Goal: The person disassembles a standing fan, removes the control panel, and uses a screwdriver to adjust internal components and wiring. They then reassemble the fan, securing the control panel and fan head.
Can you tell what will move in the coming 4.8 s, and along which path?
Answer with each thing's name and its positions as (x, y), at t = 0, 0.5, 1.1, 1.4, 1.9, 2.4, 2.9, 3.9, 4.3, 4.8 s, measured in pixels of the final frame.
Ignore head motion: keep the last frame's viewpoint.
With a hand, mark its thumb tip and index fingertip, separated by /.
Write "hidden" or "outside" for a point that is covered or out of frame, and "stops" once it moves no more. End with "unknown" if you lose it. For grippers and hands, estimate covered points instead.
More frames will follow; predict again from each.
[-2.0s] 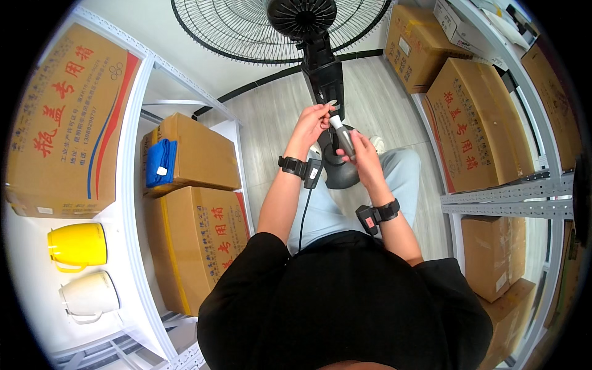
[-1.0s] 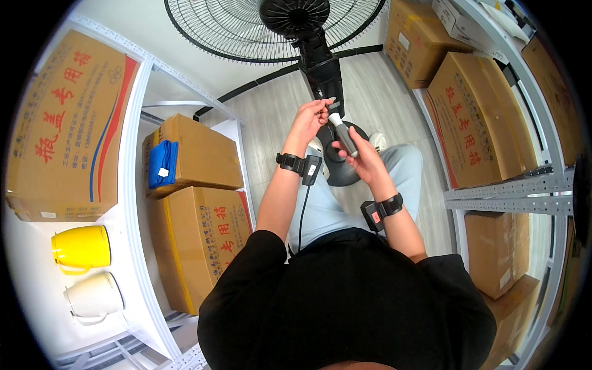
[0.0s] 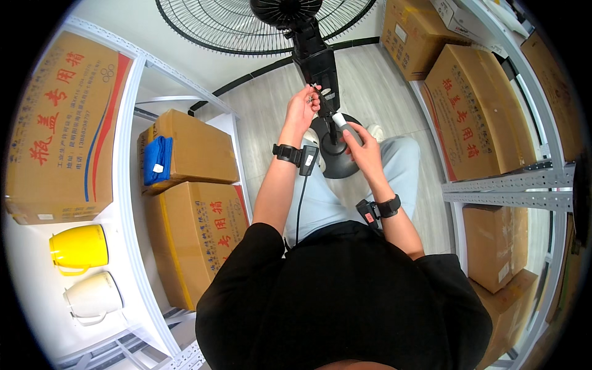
gray and white screwdriver: (343, 126) (364, 114) (358, 105) (356, 106) (356, 103) (354, 105) stops
bunch of small screws: (310, 99) (325, 99) hidden hidden hidden hidden hidden hidden hidden hidden
left hand: (311, 88)/(318, 88) (323, 89)/(332, 92) (334, 78)/(340, 85) (342, 80)/(345, 88) stops
right hand: (344, 132)/(345, 125) (364, 120)/(367, 114) (356, 114)/(362, 99) (356, 110)/(357, 106) (356, 111)/(362, 98) (360, 113)/(359, 115) (362, 114)/(369, 113) (360, 117)/(370, 108) (358, 120)/(368, 110) (367, 117)/(367, 112)

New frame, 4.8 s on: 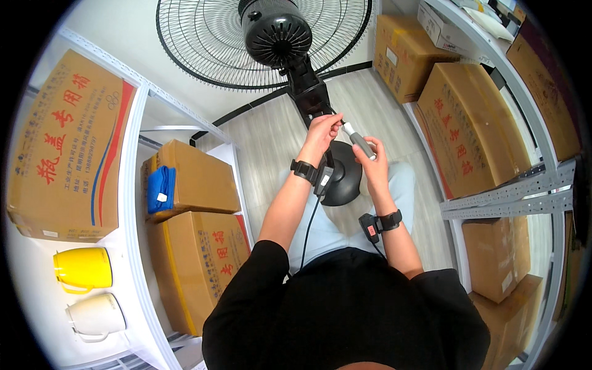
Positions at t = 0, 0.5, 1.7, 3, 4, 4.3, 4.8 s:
gray and white screwdriver: (354, 136) (350, 138) (352, 137) (365, 151) (332, 119) stops
bunch of small screws: hidden hidden hidden (323, 122) (297, 114) (303, 110) (305, 107)
left hand: (341, 113)/(339, 119) (339, 114)/(337, 118) (335, 111)/(338, 114) (319, 111)/(327, 112) (296, 102)/(302, 100) (303, 95)/(312, 96) (305, 91)/(315, 92)
right hand: (364, 144)/(365, 139) (359, 145)/(360, 140) (358, 144)/(358, 136) (368, 161)/(370, 148) (340, 124)/(337, 120) (344, 126)/(332, 123) (336, 134)/(333, 113)

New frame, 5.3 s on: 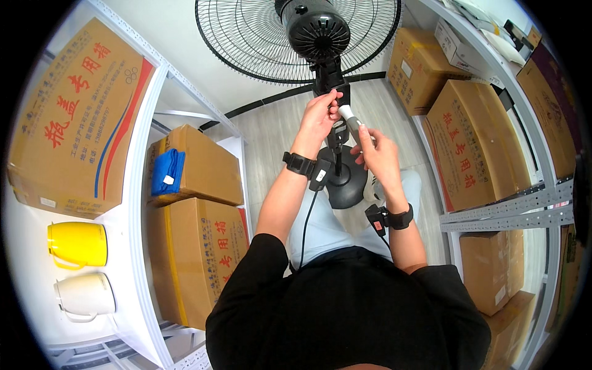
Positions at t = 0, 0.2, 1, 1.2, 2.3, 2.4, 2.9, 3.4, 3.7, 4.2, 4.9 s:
right hand: (358, 129)/(361, 131) (352, 133)/(367, 118) (355, 134)/(372, 123) (355, 135)/(370, 123) (356, 136)/(367, 120) (356, 137)/(366, 121) (355, 137)/(362, 122) (360, 132)/(370, 118) (359, 134)/(369, 118) (358, 135)/(368, 119) (359, 136)/(367, 123)

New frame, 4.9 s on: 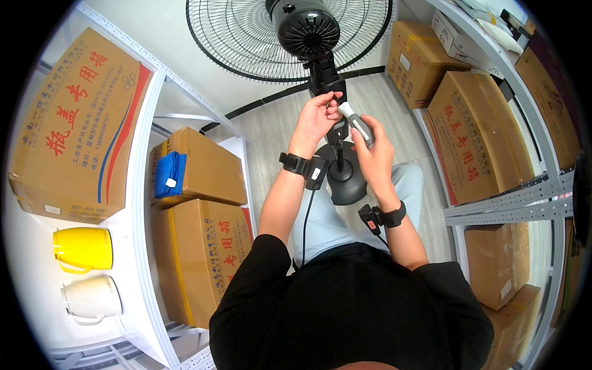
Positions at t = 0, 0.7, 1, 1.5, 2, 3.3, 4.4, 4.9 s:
gray and white screwdriver: (352, 118) (374, 126) (372, 113) (365, 109) stops
left hand: (330, 93)/(339, 94) (321, 88)/(331, 89) (322, 90)/(331, 88) (329, 90)/(335, 90) (334, 87)/(341, 90) (346, 84)/(348, 90) (345, 86)/(349, 90) (343, 86)/(351, 86)
right hand: (355, 132)/(363, 118) (377, 141)/(384, 129) (377, 126)/(383, 115) (369, 120)/(375, 110) (366, 118)/(373, 106) (370, 123)/(381, 113) (369, 131)/(382, 119) (370, 132)/(378, 116)

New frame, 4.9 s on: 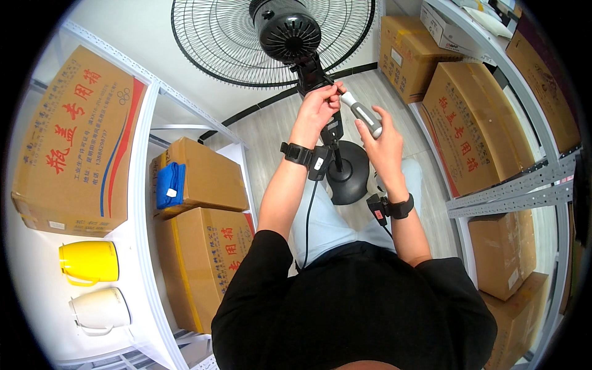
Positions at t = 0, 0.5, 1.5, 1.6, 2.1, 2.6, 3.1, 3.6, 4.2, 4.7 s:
gray and white screwdriver: (355, 106) (354, 109) (353, 110) (355, 110) (355, 110) (360, 109) (372, 128) (370, 141) (357, 148) (341, 145)
bunch of small screws: hidden hidden hidden hidden hidden (329, 99) (327, 100) (325, 125) (281, 160) hidden
left hand: (333, 84)/(341, 83) (332, 83)/(338, 84) (334, 83)/(337, 86) (334, 83)/(338, 86) (334, 83)/(338, 84) (334, 84)/(338, 86) (322, 85)/(334, 88) (323, 113)/(330, 110) (277, 150)/(282, 146) (195, 253)/(196, 248)
right hand: (362, 127)/(369, 111) (359, 129)/(368, 111) (356, 126)/(365, 109) (357, 130)/(366, 114) (359, 124)/(367, 110) (368, 124)/(362, 112) (379, 144)/(376, 131) (378, 155)/(377, 140) (370, 150)/(364, 144) (360, 142)/(348, 152)

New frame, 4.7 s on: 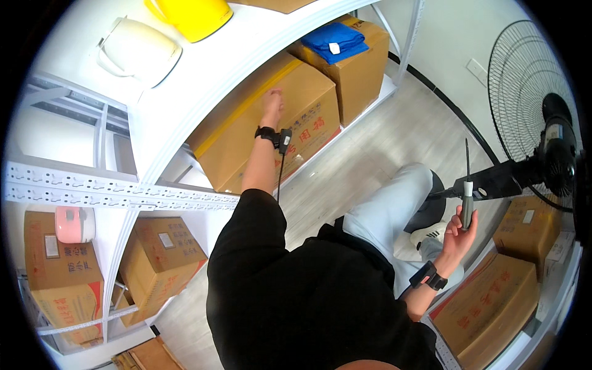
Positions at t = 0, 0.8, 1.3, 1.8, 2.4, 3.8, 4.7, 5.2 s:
gray and white screwdriver: (468, 197) (455, 186) (453, 187) (464, 204) (480, 243) (475, 246) (475, 238) (478, 239)
black fan control panel: (490, 178) (490, 178) (490, 178) (490, 178) (458, 132) (460, 148) (441, 120) (424, 120)
left hand: (277, 92)/(282, 89) (263, 110)/(260, 111) (263, 113)/(261, 110) (345, 105)/(346, 101) (457, 122)/(466, 137) (465, 131)/(469, 142) (423, 101)/(437, 107) (399, 87)/(420, 94)
right hand: (476, 213)/(465, 206) (466, 202)/(455, 196) (465, 202)/(453, 198) (470, 218)/(457, 214) (480, 255)/(472, 248) (474, 256)/(470, 248) (475, 250)/(467, 243) (473, 253)/(472, 235)

